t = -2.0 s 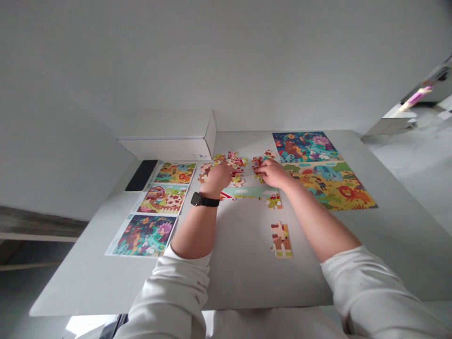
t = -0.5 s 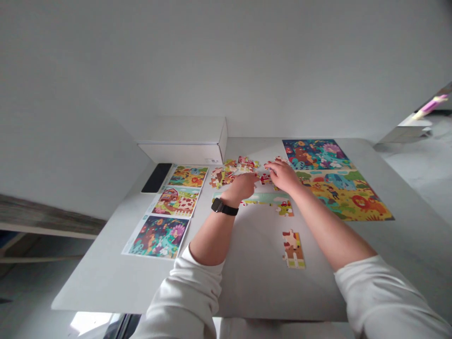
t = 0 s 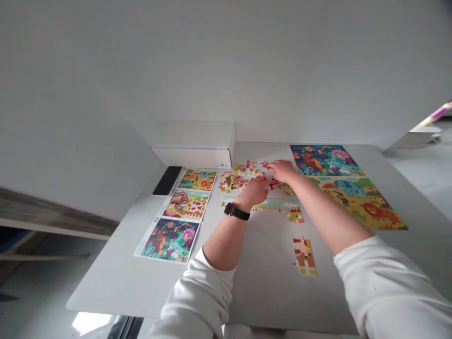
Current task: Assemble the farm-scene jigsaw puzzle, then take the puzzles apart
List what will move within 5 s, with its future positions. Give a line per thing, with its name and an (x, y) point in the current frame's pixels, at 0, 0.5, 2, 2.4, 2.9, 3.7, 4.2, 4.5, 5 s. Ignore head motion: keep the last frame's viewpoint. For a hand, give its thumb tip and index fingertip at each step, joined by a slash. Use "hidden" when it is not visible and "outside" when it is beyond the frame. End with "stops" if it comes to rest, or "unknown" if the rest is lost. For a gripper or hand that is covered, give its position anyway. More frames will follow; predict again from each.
brown and green jigsaw piece: hidden hidden hidden (227, 173) (226, 160) (218, 170) (232, 172) (242, 174) (281, 224)
yellow patterned jigsaw piece: hidden hidden (239, 173) (241, 175) (250, 167) (253, 167) hidden hidden hidden
left hand: (267, 190)/(272, 185) (223, 173)/(223, 168) (233, 181)/(227, 175) (228, 176)/(228, 172) (223, 163)/(219, 161) (221, 175)/(219, 173) (225, 186)/(221, 181) (248, 173)/(246, 168) (285, 216)/(276, 205)
right hand: (273, 171)/(265, 167) (259, 169)/(251, 167) (243, 172)/(237, 169) (245, 178)/(241, 174) (255, 169)/(251, 167) (259, 171)/(257, 162) (292, 193)/(287, 185) (308, 204)/(303, 195) (287, 221)/(288, 220)

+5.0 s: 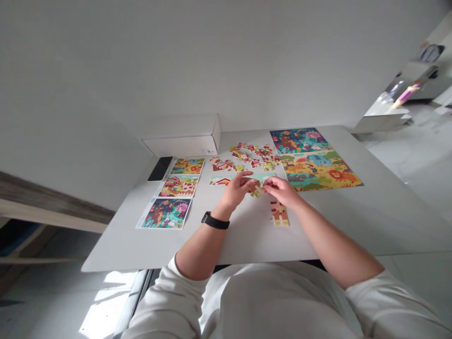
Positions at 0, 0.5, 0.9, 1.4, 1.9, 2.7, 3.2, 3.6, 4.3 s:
brown and green jigsaw piece: (257, 190) (263, 182) (264, 183) (265, 185) (264, 187) (254, 218) (252, 223) stops
left hand: (257, 180)/(253, 177) (262, 186)/(255, 185) (261, 187)/(255, 186) (263, 189)/(256, 187) (261, 189)/(255, 180) (252, 226)/(256, 217) (248, 228)/(253, 221) (223, 182)/(224, 177) (222, 169)/(228, 161)
right hand: (262, 187)/(264, 188) (267, 181)/(269, 183) (273, 176)/(271, 177) (270, 180)/(267, 180) (268, 184)/(268, 183) (272, 181)/(271, 180) stops

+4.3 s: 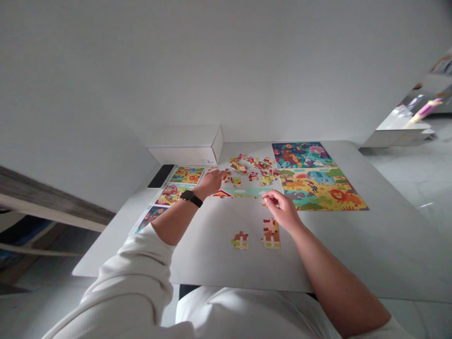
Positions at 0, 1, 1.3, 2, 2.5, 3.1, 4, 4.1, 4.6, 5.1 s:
red and yellow patterned jigsaw piece: hidden hidden hidden (222, 177) (224, 173) (259, 207) (263, 207) (265, 209) (269, 213) (272, 214)
left hand: (220, 179)/(227, 172) (210, 174)/(213, 168) (209, 176)/(212, 171) (225, 181)/(222, 178) (227, 172)/(223, 171) (262, 198)/(261, 189) (262, 200)/(258, 199) (263, 202)/(260, 201) (263, 212)/(268, 210) (266, 224)/(269, 219)
right hand: (265, 199)/(263, 199) (268, 199)/(264, 199) (276, 196)/(274, 190) (276, 192)/(279, 183) (276, 194)/(277, 185) (263, 201)/(263, 195) (267, 201)/(268, 198) (269, 204)/(270, 202) (273, 210)/(274, 209) (275, 210)/(273, 207)

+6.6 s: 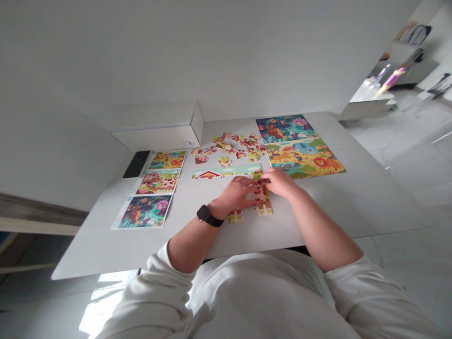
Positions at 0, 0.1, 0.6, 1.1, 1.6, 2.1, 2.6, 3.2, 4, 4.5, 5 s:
left hand: (259, 202)/(260, 193) (259, 202)/(260, 193) (236, 209)/(234, 202) (237, 207)/(235, 204) (240, 183)/(237, 184) (234, 170)/(236, 175) (224, 163)/(230, 169) (220, 160)/(227, 166) (224, 162)/(230, 168) stops
right hand: (263, 183)/(259, 183) (262, 183)/(259, 183) (260, 178)/(256, 178) (260, 176)/(256, 177) (260, 176)/(256, 178) (259, 176)/(254, 176) (263, 154)/(258, 153) (223, 153)/(220, 148) (235, 149)/(231, 144) (227, 148)/(226, 146) (219, 147)/(220, 146)

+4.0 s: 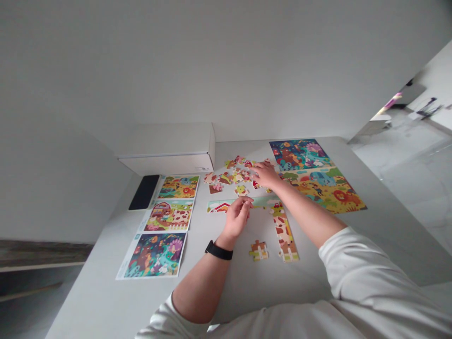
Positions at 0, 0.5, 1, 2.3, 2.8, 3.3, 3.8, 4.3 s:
yellow-green and brown jigsaw piece: hidden hidden (231, 166) (269, 222) (272, 233) (275, 244) (277, 247) (271, 251)
left hand: (250, 201)/(253, 202) (252, 202)/(255, 204) (252, 202)/(256, 204) (268, 222)/(262, 221) (270, 233)/(267, 226) (260, 246)/(262, 238) (258, 247)/(260, 243) (259, 244)/(260, 244)
right hand: (251, 175)/(247, 169) (244, 174)/(241, 171) (234, 172)/(235, 170) (276, 223)/(271, 213) (276, 231)/(274, 225) (279, 247)/(277, 237) (279, 248)/(277, 238) (275, 250)/(273, 242)

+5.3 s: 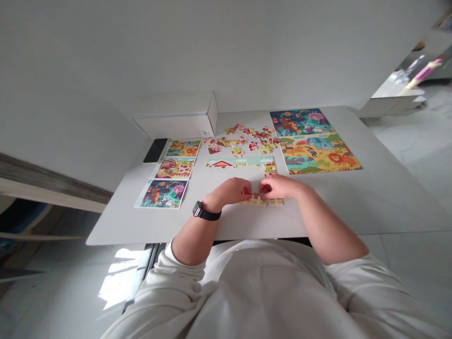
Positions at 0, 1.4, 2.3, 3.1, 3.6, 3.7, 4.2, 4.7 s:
left hand: (249, 196)/(249, 197) (249, 204)/(254, 200) (249, 204)/(254, 202) (256, 208)/(264, 199) (257, 206)/(270, 206) (258, 206)/(271, 206) (247, 206)/(253, 205) (243, 175)/(247, 170)
right hand: (265, 199)/(262, 195) (269, 203)/(264, 199) (266, 203)/(261, 201) (277, 192)/(272, 190) (276, 195)/(271, 195) (276, 194)/(271, 195) (276, 195)/(270, 194) (276, 176)/(271, 174)

